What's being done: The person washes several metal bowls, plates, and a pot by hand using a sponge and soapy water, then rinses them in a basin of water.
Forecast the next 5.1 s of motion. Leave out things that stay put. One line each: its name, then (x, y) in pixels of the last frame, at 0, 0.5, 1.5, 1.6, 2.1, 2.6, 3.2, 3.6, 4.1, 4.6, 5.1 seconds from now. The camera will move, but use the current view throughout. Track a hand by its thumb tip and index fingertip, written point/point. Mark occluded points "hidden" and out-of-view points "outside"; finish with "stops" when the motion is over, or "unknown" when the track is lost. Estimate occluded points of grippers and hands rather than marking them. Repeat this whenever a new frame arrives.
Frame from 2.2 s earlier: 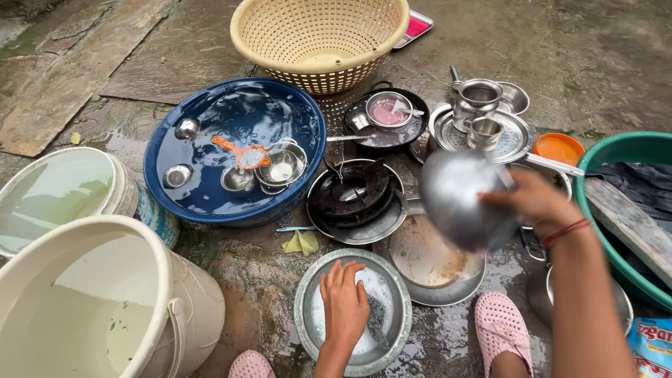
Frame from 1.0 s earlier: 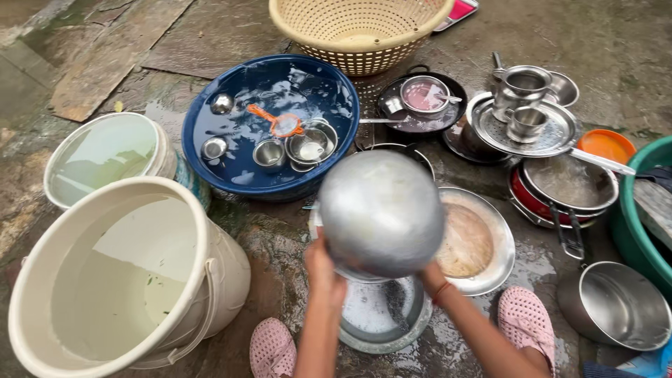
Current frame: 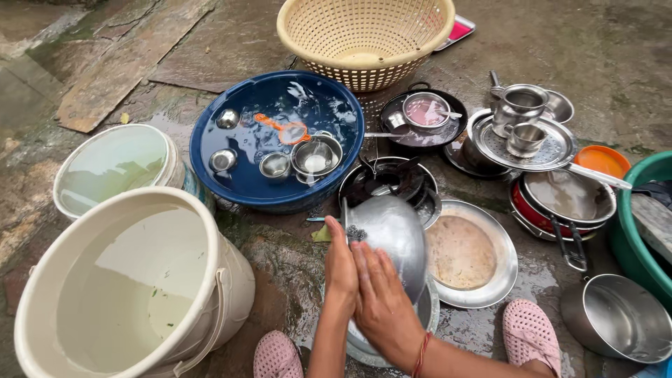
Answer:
round aluminium pot: (388, 244) (422, 288) (420, 261) (434, 282) (470, 242) (375, 244) (425, 271) (375, 273) (386, 294) (392, 282) (384, 294)
steel wool scrubber: (357, 236) hidden hidden hidden hidden (439, 220) (405, 206) (413, 227) hidden hidden hidden
left hand: (332, 221)/(351, 226) (368, 234)/(379, 270) (374, 219)/(386, 220) (397, 225)/(400, 233) (390, 220)/(399, 241) (319, 238)/(334, 242) (376, 239)/(379, 252) (333, 285)/(336, 274) (333, 284)/(344, 293) (336, 284)/(344, 287) (335, 276)/(343, 288)
right hand: (353, 292)/(354, 247) (382, 239)/(369, 181) (385, 269)/(377, 208) (396, 245)/(384, 179) (425, 238)/(425, 221) (448, 206)/(432, 206) (431, 196)/(419, 202) (423, 239)/(412, 231) (386, 242)/(378, 234) (354, 298)/(345, 281) (399, 258)/(391, 247)

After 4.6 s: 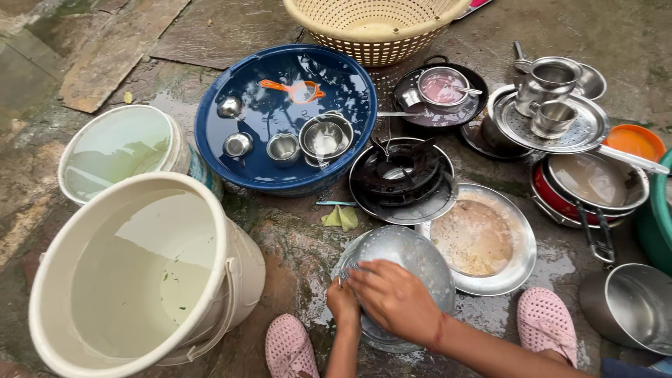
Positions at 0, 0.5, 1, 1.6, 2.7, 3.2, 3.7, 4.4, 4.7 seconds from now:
round aluminium pot: (401, 273) (394, 284) (399, 285) (395, 280) (399, 276) (396, 278) (391, 278) (400, 286) (393, 277)
steel wool scrubber: hidden hidden hidden (407, 267) (394, 272) (407, 292) (418, 257) hidden hidden
left hand: (344, 274)/(352, 277) (343, 267)/(351, 278) (343, 266)/(353, 281) (344, 265)/(350, 276) (344, 262)/(351, 279) (343, 263)/(353, 278) (341, 264)/(353, 277) (342, 268)/(353, 277) (330, 258)/(345, 264)
right hand: (365, 294)/(355, 276) (411, 251)/(402, 240) (394, 222)/(387, 223) (408, 306)/(407, 275) (393, 318)/(393, 285) (421, 332)/(411, 302) (432, 293)/(423, 263) (355, 260)/(355, 257) (405, 208)/(395, 214)

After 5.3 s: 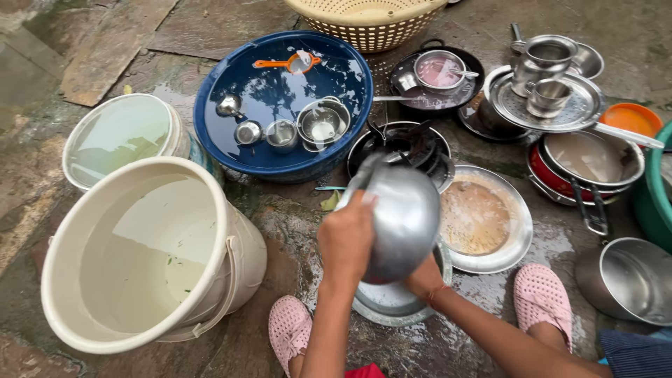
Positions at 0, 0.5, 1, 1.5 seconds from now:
round aluminium pot: (394, 220) (359, 255) (385, 257) (397, 224)
steel wool scrubber: hidden (430, 253) (381, 255) hidden
left hand: (361, 202)/(361, 201) (325, 240)/(344, 240) (362, 233)/(368, 231) (348, 217)/(346, 187)
right hand: (396, 260)/(398, 245) (414, 245)/(405, 237) (370, 283)/(369, 249) (372, 273)/(374, 260)

